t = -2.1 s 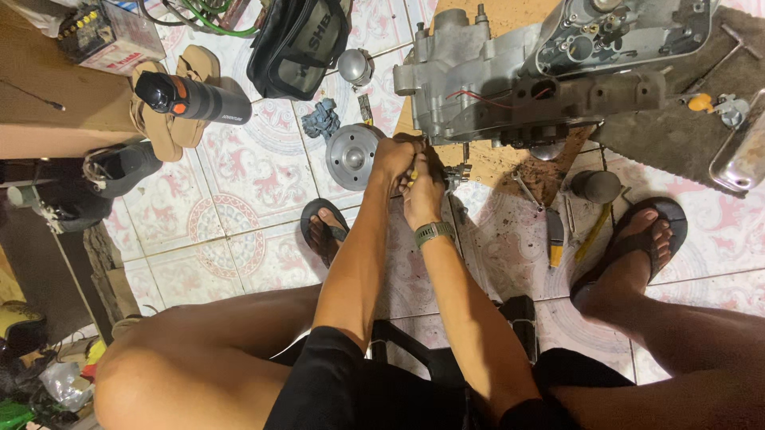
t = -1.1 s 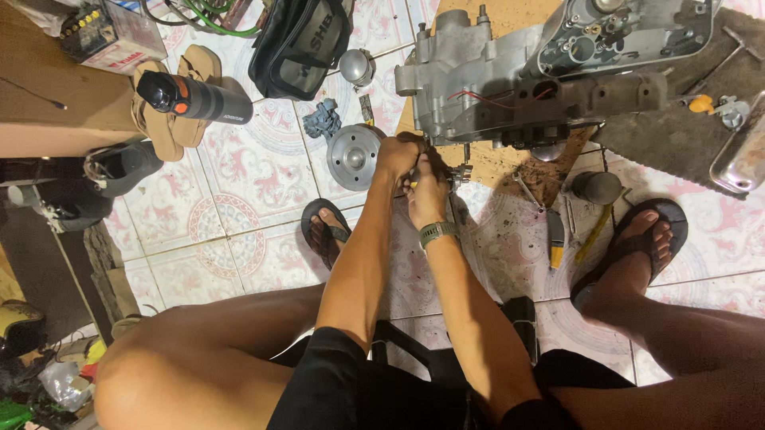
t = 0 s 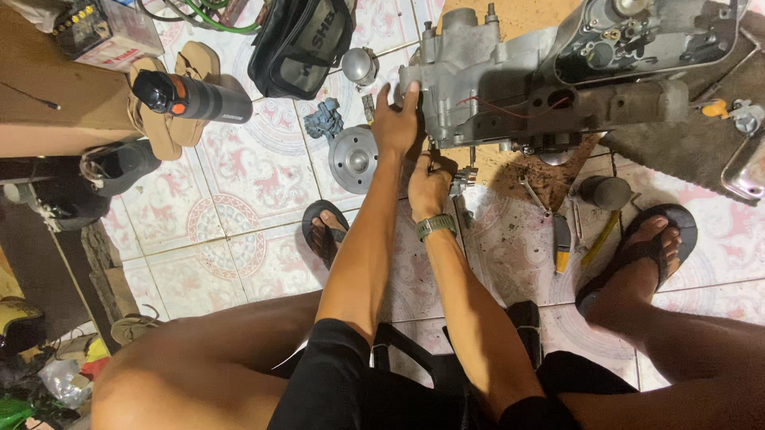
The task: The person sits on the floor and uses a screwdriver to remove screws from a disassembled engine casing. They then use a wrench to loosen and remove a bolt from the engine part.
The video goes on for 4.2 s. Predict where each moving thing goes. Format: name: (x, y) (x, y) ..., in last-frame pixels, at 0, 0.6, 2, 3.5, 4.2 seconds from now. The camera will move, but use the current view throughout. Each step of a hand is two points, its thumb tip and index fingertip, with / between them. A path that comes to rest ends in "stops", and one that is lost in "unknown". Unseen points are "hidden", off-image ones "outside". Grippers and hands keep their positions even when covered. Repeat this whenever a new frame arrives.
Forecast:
stubby yellow and black screwdriver: (430, 156) (432, 157) (492, 222) (494, 241) (494, 241)
round metal gear selector housing: (460, 178) (460, 178) (460, 178) (445, 190) (449, 195)
left hand: (416, 83)/(388, 86) (412, 84)/(398, 72) (473, 214)/(467, 208) (439, 177)/(415, 179) (447, 195)/(420, 178)
right hand: (425, 160)/(421, 175) (427, 158)/(418, 184) (482, 228)/(501, 218) (505, 202)/(508, 193) (486, 184)/(487, 185)

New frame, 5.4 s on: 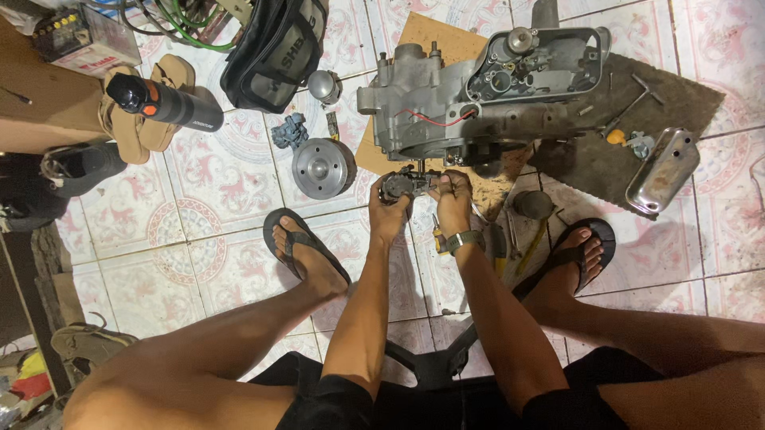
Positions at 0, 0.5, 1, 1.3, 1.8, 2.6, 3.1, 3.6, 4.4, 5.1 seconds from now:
round metal gear selector housing: (403, 185) (406, 178) (407, 173) (407, 171) (409, 167) stops
left hand: (410, 193)/(390, 175) (414, 180)/(392, 170) (414, 177)/(391, 166) (416, 175)/(389, 164) (413, 184)/(385, 163) (414, 183)/(384, 156) (414, 183)/(378, 135) (403, 187)/(397, 186) (434, 229)/(430, 226) (465, 226)/(463, 220)
right hand: (447, 175)/(443, 177) (448, 171)/(445, 171) (449, 168)/(447, 168) (447, 171)/(447, 168) (445, 170)/(445, 167) (445, 168)/(441, 164) (442, 167)/(441, 163) (416, 198)/(416, 205) (426, 235)/(426, 225) (490, 203)/(483, 196)

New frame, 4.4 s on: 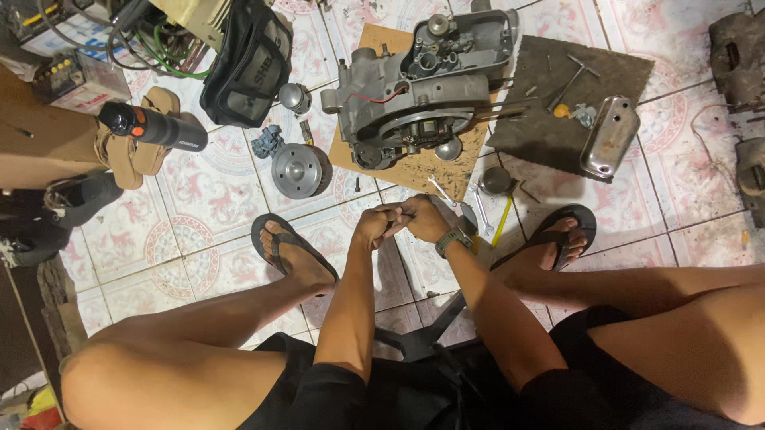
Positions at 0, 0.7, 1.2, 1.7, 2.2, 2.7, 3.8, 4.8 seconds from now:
left hand: (403, 211)/(402, 210) (436, 209)/(434, 204) (376, 195)/(375, 201) (354, 189)/(354, 190) (354, 180)/(353, 180) (356, 167)/(357, 158) (352, 161)/(355, 157) (364, 190)/(366, 191)
right hand: (398, 218)/(398, 210) (452, 181)/(446, 176) (437, 196)/(430, 193) (388, 202)/(384, 201) (364, 182)/(361, 170) (357, 194)/(362, 190) (361, 173)/(365, 172) (393, 203)/(391, 200)

